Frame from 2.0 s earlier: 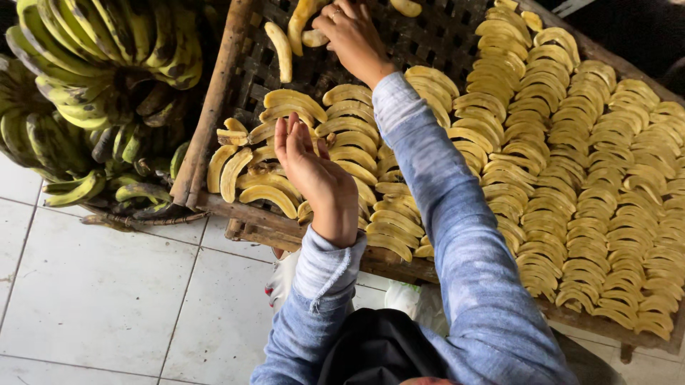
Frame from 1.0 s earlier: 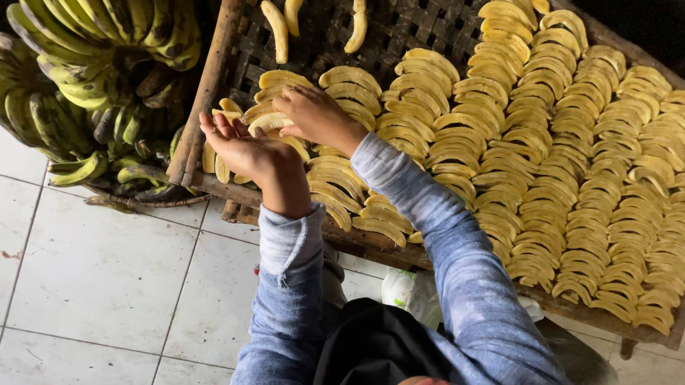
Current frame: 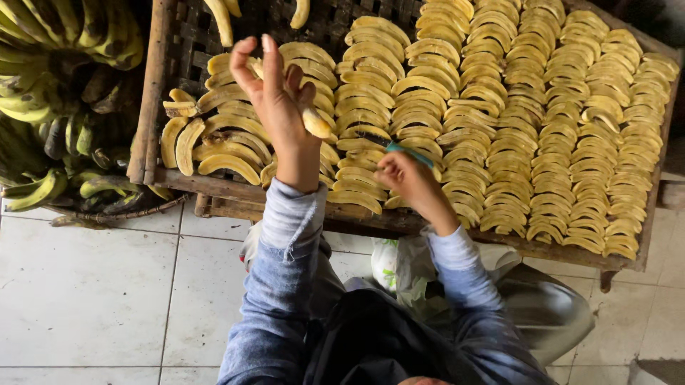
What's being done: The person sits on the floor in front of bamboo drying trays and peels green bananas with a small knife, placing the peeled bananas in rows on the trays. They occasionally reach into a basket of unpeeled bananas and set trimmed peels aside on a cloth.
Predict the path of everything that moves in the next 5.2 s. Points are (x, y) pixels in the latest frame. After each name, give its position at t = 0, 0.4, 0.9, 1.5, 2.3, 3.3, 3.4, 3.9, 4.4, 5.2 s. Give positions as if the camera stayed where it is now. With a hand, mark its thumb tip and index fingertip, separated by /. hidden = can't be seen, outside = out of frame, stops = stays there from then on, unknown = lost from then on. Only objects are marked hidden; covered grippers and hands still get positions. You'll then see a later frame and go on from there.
small knife with teal handle: (400, 152) (386, 145) (383, 164) (379, 157) hidden (433, 101) (427, 128) (439, 159) stops
peeled pale banana: (294, 102) (322, 96) (335, 112) (336, 108) (350, 106) (370, 111) (369, 109) (369, 128) (320, 107) (326, 104)
left hand: (257, 43)/(256, 44) (264, 61)/(287, 40) (276, 66)/(294, 57) (287, 62)/(307, 55) (317, 62)/(334, 62) (353, 70)/(383, 58) (341, 68)/(379, 58) (360, 66)/(403, 79) (298, 73)/(314, 70) (291, 70)/(299, 49)
right hand: (381, 163)/(385, 153) (392, 162)/(393, 144) (393, 164)/(391, 134) (382, 163)/(376, 131) (374, 121)/(366, 86) (425, 107)/(438, 79) (424, 118)/(433, 99) (395, 135)/(390, 113) (386, 31)/(379, 26) (351, 55)/(337, 65)

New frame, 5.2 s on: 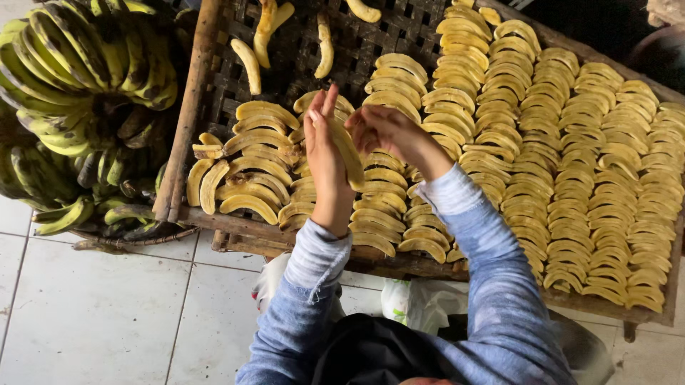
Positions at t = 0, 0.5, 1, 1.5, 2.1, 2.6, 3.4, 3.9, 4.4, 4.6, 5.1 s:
small knife with teal handle: (452, 197) (452, 197) hidden hidden hidden (418, 179) (434, 220) (423, 228) (425, 223) hidden hidden
peeled pale banana: (346, 150) (408, 43) stops
peeled curved yellow banana: (263, 37) (263, 37) (263, 37) (268, 41) (399, 136) (395, 173) (408, 173) (418, 170) (420, 178) (421, 179) (413, 187)
left hand: (313, 115)/(321, 94) (315, 117)/(306, 105) (311, 133)/(301, 122) (289, 136)/(280, 127) (399, 127)/(381, 96) (380, 132)/(387, 132) (387, 130)/(398, 135) (398, 130)/(411, 131) (403, 136)/(415, 141) (405, 139)/(415, 143) (400, 146)/(411, 153)
right hand: (370, 101)/(356, 109) (395, 45)/(393, 40) (342, 19)/(341, 6) (278, 34)/(276, 15) (397, 160)/(403, 158) (422, 196)/(434, 185) (436, 224)/(449, 196) (434, 239)/(436, 207) (432, 226)/(435, 196) (433, 216)/(438, 186) (429, 190)/(432, 162)

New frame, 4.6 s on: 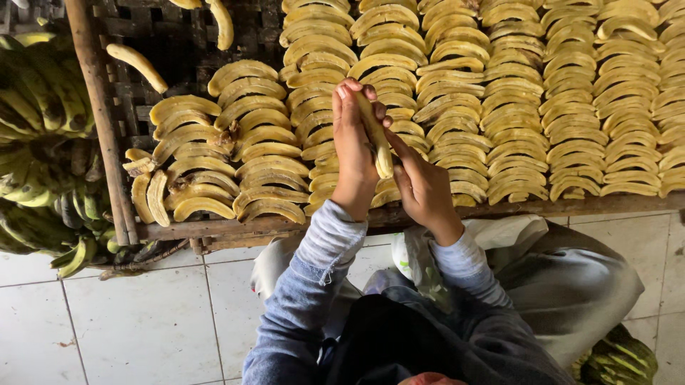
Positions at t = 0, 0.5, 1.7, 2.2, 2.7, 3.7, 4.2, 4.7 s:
peeled curved yellow banana: (372, 128) (377, 136) (336, 123) (290, 131) (303, 131) outside outside outside
small bruised peeled banana: outside outside outside outside outside outside outside (240, 38)
left hand: (344, 89)/(357, 89) (354, 96)/(366, 100) (301, 85)/(353, 85) (263, 97)/(282, 86) (285, 97)/(291, 89) (276, 99)/(271, 90) (255, 118)/(248, 111) (231, 126)/(223, 119)
right hand: (397, 164)/(391, 130) (392, 135)/(384, 104) (371, 102)/(361, 88) outside outside outside (204, 15)/outside outside

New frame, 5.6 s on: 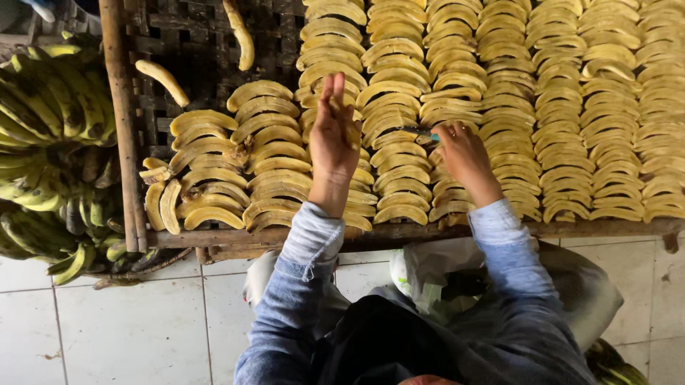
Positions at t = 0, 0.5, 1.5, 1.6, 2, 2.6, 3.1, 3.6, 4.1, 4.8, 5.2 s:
small knife with teal handle: (427, 134) (439, 121) hidden hidden hidden (414, 127) (396, 144) stops
small bruised peeled banana: (347, 121) (358, 134) (349, 131) (351, 134) (359, 141) (360, 143) (337, 153) (180, 141) (151, 184) (157, 174) (136, 163)
left hand: (315, 97)/(330, 72) (322, 103)/(348, 95) (322, 107)/(338, 102) (325, 108)/(340, 103) (344, 116)/(358, 104) (348, 110)/(366, 99) (335, 120)/(354, 108) (203, 127)/(208, 112) (142, 179)/(121, 174) (153, 167)/(137, 156) (152, 148)/(130, 131)
right hand: (435, 144)/(433, 124) (427, 137)/(429, 130) (365, 150)/(360, 123) (366, 147)/(359, 120) (371, 142)/(364, 118) (398, 115)/(383, 83) (352, 151)/(331, 134) (219, 128)/(206, 117) (162, 136)/(165, 131) (163, 137)/(154, 133) (158, 156)/(156, 153)

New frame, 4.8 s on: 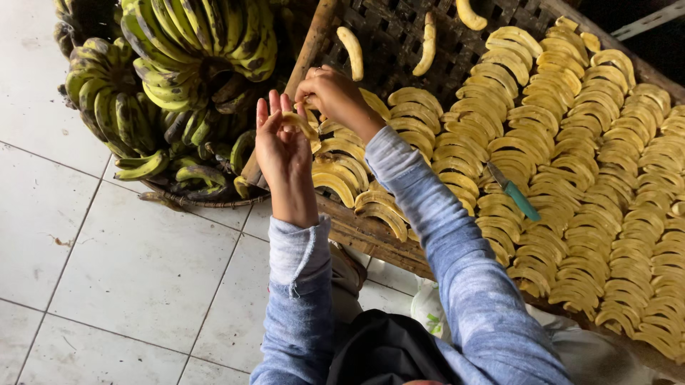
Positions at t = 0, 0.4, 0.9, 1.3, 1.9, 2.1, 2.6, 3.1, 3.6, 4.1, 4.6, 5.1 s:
small knife with teal handle: (513, 191) (513, 191) (513, 191) (513, 191) (513, 191) (513, 191) (499, 181) (489, 212) (495, 207) (502, 206) (507, 205) (511, 204)
small bruised peeled banana: (299, 123) (304, 106) (316, 88) stops
smooth peeled banana: (352, 51) (352, 51) (352, 51) (349, 41) (409, 88) (435, 106) (449, 147) (476, 165) (484, 167) (474, 169) (471, 169) (438, 169)
left hand: (276, 114)/(261, 97) (292, 98)/(276, 74) (273, 109)/(260, 98) (283, 110)/(273, 98) (367, 70)/(397, 39) (403, 71)/(416, 57) (422, 106)/(442, 113) (442, 116)/(457, 122) (459, 124)/(469, 130) (457, 130)/(470, 139) (463, 134)/(491, 130) (433, 134)/(452, 126)
right hand: (298, 92)/(293, 86) (295, 107)/(289, 103) (307, 82)/(312, 75) (326, 39)/(348, 21) (424, 88)/(436, 59) (495, 120)/(507, 111) (486, 196)/(501, 189) (490, 214)/(505, 191) (488, 211)/(502, 184) (484, 183)/(494, 156) (488, 170)/(503, 147) (450, 183)/(457, 155)

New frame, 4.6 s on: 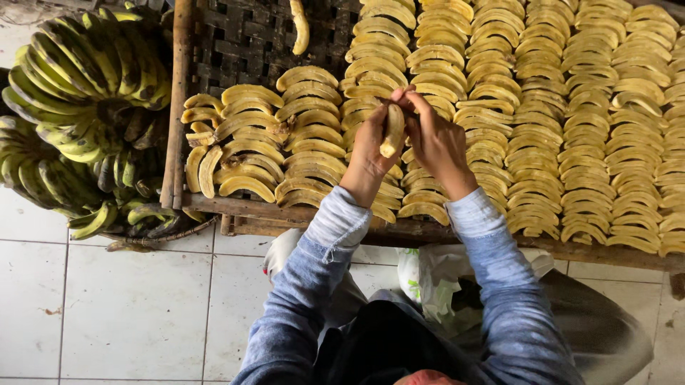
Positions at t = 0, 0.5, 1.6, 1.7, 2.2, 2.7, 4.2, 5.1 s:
smooth peeled banana: (394, 129) (360, 140) (214, 139) (209, 135) (202, 102) (209, 89) stops
peeled banana with brown tip: (301, 27) (301, 27) (301, 27) (301, 27) (301, 27) (301, 27) (301, 27) (354, 122)
left hand: (382, 98)/(406, 84) (354, 107)/(372, 93) (180, 122)/(186, 108) (173, 125)/(173, 110) (169, 105)/(156, 101) (176, 124)/(170, 115) (209, 122)/(215, 107) (337, 107)/(357, 102)
right hand: (408, 125)/(411, 99) (378, 150)/(370, 121) (249, 72)/(244, 67) (240, 68)/(236, 64) (197, 104)/(184, 94) (199, 88)/(194, 83) (309, 39)/(318, 37) (365, 122)/(359, 120)

